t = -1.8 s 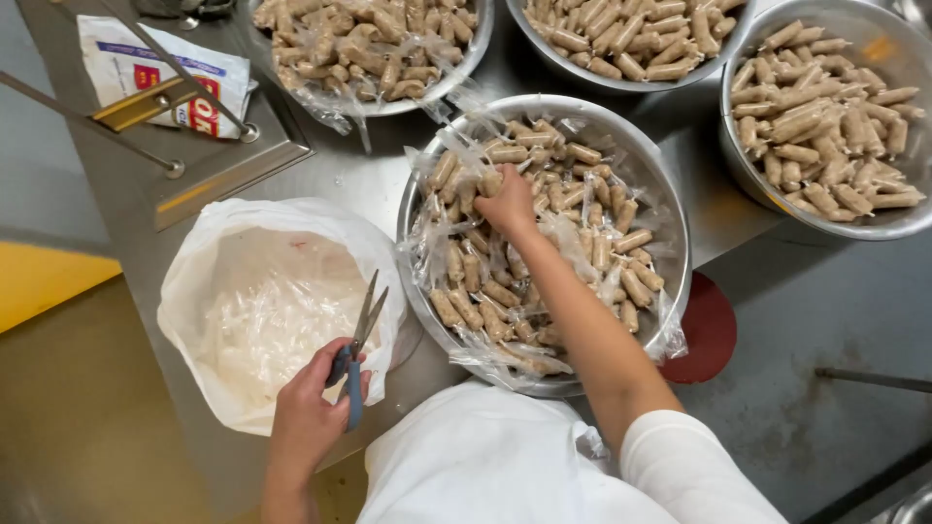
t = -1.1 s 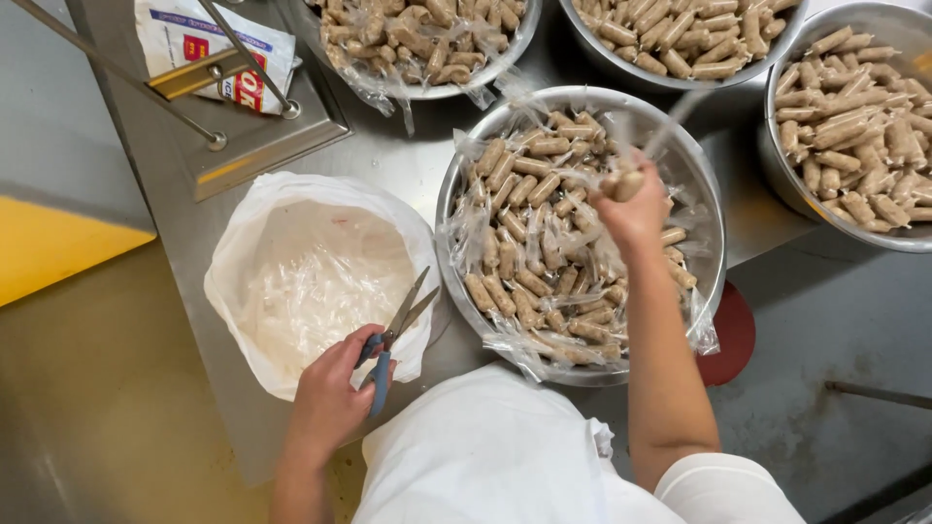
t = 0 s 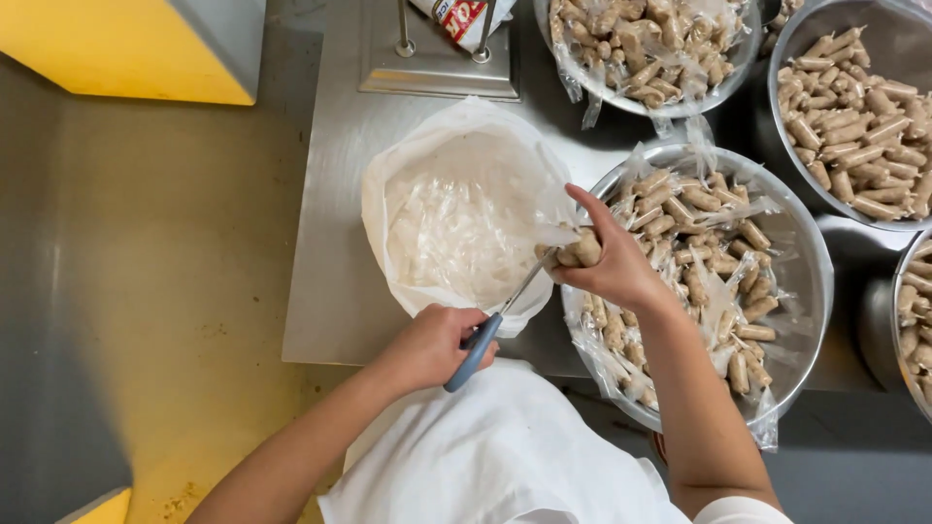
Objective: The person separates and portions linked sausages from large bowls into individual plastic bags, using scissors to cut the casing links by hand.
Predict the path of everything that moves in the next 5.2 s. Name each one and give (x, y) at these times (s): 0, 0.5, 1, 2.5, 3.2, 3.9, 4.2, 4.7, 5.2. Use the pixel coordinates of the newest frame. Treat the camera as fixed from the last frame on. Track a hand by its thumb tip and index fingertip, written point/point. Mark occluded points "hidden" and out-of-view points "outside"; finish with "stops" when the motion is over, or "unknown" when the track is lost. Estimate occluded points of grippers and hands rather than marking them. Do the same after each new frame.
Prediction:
blue-handled scissors: (494, 320) (458, 327) (456, 321) (501, 320) (497, 328) (487, 318) (487, 321) (484, 327) (464, 314)
bunch of plastic-cased sausages: (577, 250) (538, 244) (534, 248) (570, 197) (577, 202) (553, 222) (554, 216) (554, 209) (587, 223)
left hand: (495, 353)/(487, 343) (466, 358)/(464, 354) (458, 361)/(457, 360) (517, 344)/(522, 353) (509, 359)/(509, 367) (498, 352)/(503, 359) (497, 355)/(501, 361) (493, 361)/(495, 363) (476, 335)/(479, 347)
right hand: (555, 277)/(569, 179) (546, 257)/(543, 186) (550, 245)/(525, 198) (579, 184)/(569, 159) (587, 188)/(580, 170) (552, 215)/(546, 197) (554, 207)/(543, 188) (558, 195)/(557, 197) (579, 214)/(599, 210)

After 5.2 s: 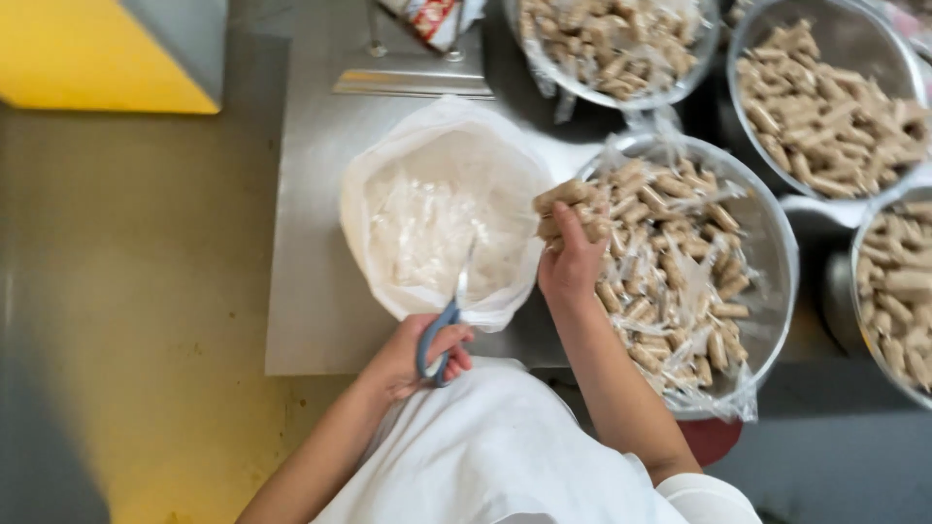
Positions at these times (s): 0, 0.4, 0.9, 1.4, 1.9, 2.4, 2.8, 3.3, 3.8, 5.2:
blue-handled scissors: (453, 309) (434, 295) (443, 300) (458, 296) (467, 291) (440, 290) (478, 292) (497, 323) (483, 306) (464, 313)
bunch of plastic-cased sausages: (568, 211) outside hidden hidden hidden hidden hidden hidden hidden hidden
bunch of plastic-cased sausages: hidden hidden hidden (646, 199) (648, 214) (757, 198) (701, 227) (711, 205) (577, 232) (534, 228)
left hand: (467, 329)/(470, 341) (445, 316)/(451, 328) (459, 320)/(463, 328) (472, 317)/(475, 325) (479, 314)/(477, 323) (456, 313)/(457, 320) (492, 314)/(490, 318) (513, 344)/(510, 326) (483, 347)/(468, 341) (467, 357)/(465, 351)
right hand: (560, 203)/(579, 198) outside (652, 181)/(633, 159) (646, 219)/(652, 198) (646, 245)/(639, 223) (735, 219)/(741, 226) (684, 235)/(700, 239) (678, 229)/(692, 205) (569, 272)/(562, 229) (544, 255)/(540, 223)

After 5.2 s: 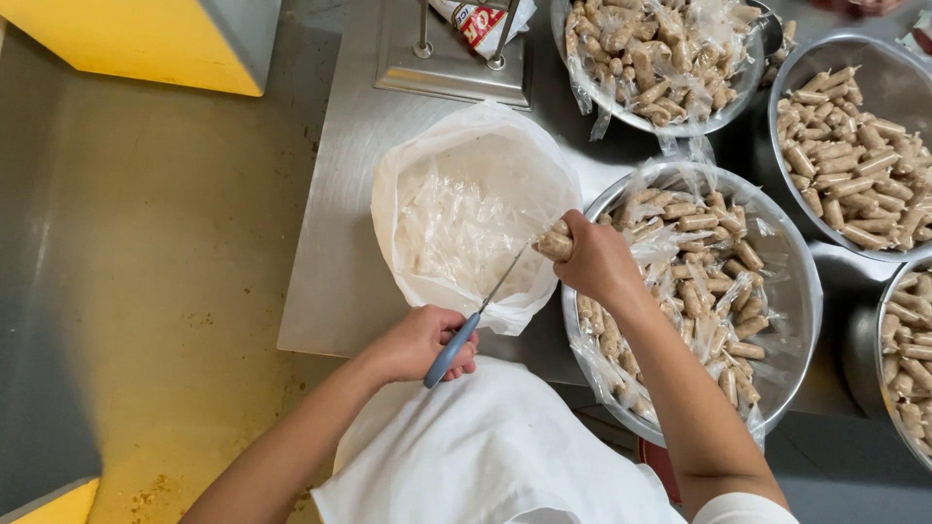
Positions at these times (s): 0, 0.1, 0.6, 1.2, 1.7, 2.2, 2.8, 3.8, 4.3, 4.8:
blue-handled scissors: (476, 316) (475, 310) (459, 303) (530, 317) (526, 314) (521, 308) (512, 310) (483, 306) (474, 287) (501, 291)
bunch of plastic-cased sausages: (555, 242) (550, 244) (543, 258) (586, 189) (592, 199) (590, 200) (589, 207) (631, 233) outside hidden
left hand: (474, 359)/(472, 353) (473, 353)/(472, 345) (462, 337)/(460, 340) (540, 350)/(541, 358) (539, 341)/(544, 357) (535, 340)/(537, 351) (523, 337)/(526, 350) (496, 325)/(499, 336) (485, 309)/(485, 322) (512, 311)/(512, 322)
right hand: (561, 269)/(561, 237) (557, 268)/(551, 239) (554, 269)/(549, 251) (569, 191)/(565, 175) (585, 195)/(579, 176) (578, 198)/(578, 181) (578, 202)/(583, 186) (619, 233)/(624, 231) (865, 309)/(884, 299) (754, 346)/(757, 350)

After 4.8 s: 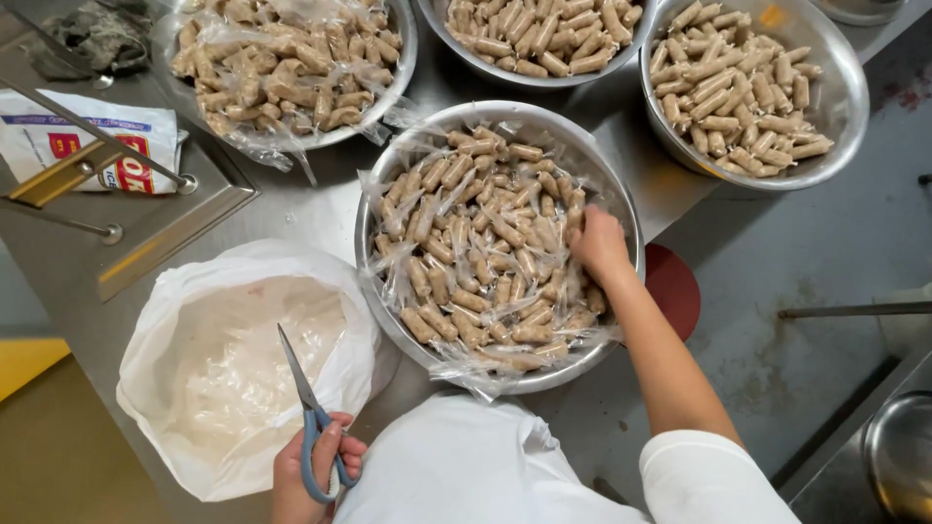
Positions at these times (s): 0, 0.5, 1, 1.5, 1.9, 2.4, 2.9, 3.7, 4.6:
blue-handled scissors: (313, 412) (322, 408) (336, 409) (346, 401) (345, 400) (329, 411) (337, 411) (345, 385) (400, 364)
bunch of plastic-cased sausages: hidden (580, 199) (630, 166) (589, 248) (590, 233) (588, 243) (591, 225) (567, 232) (570, 194)
left hand: (335, 420)/(351, 422) (346, 417)/(358, 418) (360, 418)/(370, 419) (369, 410)/(380, 413) (369, 410)/(377, 410) (353, 423)/(361, 417) (362, 424)/(370, 421) (367, 400)/(374, 399) (411, 392)/(404, 392)
right hand: (579, 230)/(585, 231) (595, 232)/(582, 205) (621, 176)/(622, 163) (593, 266)/(585, 251) (586, 252)/(586, 231) (587, 244)/(594, 235) (593, 236)/(600, 220) (563, 250)/(573, 249) (559, 202)/(579, 207)

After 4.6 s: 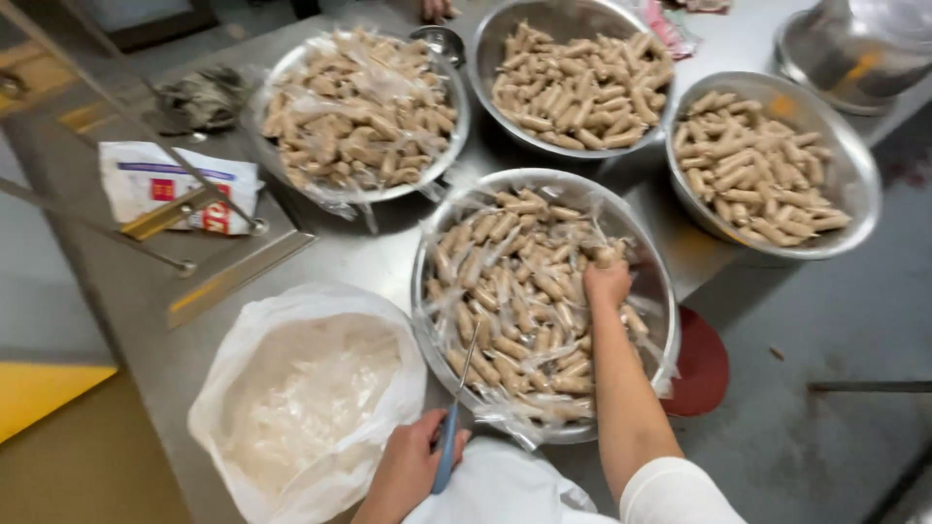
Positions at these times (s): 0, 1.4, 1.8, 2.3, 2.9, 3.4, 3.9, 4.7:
blue-handled scissors: (454, 408) (387, 413) (367, 486) (359, 483) (330, 482) (342, 478) (341, 479) (316, 479)
bunch of plastic-cased sausages: (603, 256) (475, 272) (375, 351) (368, 379) (361, 364) (360, 353) (360, 364) (367, 365)
left hand: (464, 436)/(457, 436) (409, 445)/(410, 417) (381, 515)/(372, 518) (383, 510)/(377, 505) (352, 510)/(358, 510) outside/(333, 510) (350, 518)/(343, 500) (320, 523)/outside
right hand: (592, 263)/(611, 269) (469, 262)/(458, 253) (364, 379)/(354, 345) (362, 408)/(356, 373) (379, 360)/(347, 338) (386, 363)/(377, 345) (390, 362)/(379, 352) (389, 355)/(386, 360)

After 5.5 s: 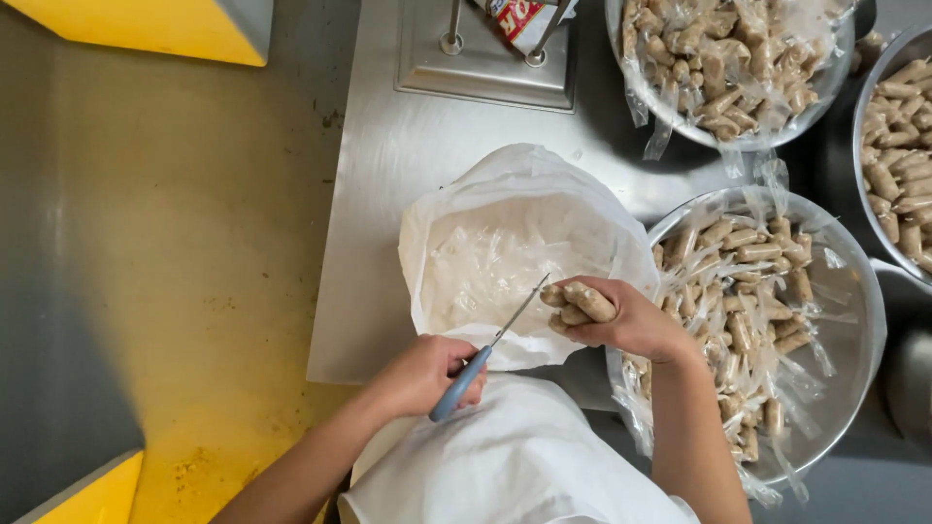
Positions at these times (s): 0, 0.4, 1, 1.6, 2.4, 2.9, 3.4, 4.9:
blue-handled scissors: (486, 349) (473, 366) (475, 360) (572, 400) (556, 391) (566, 405) (565, 397) (550, 405)
bunch of plastic-cased sausages: (577, 303) (593, 294) (613, 295) (644, 275) (631, 285) (648, 298) (654, 293) (647, 339)
left hand: (480, 398)/(485, 380) (466, 411)/(468, 394) (481, 402)/(483, 394) (580, 437)/(577, 451) (559, 425)/(567, 440) (567, 448)/(569, 458) (562, 443)/(563, 449) (558, 439)/(558, 456)
right hand: (564, 336)/(545, 291) (563, 320)/(577, 308) (590, 284)/(591, 291) (658, 279)/(641, 243) (654, 286)/(629, 251) (681, 319)/(658, 275) (672, 321)/(665, 265) (663, 366)/(659, 321)

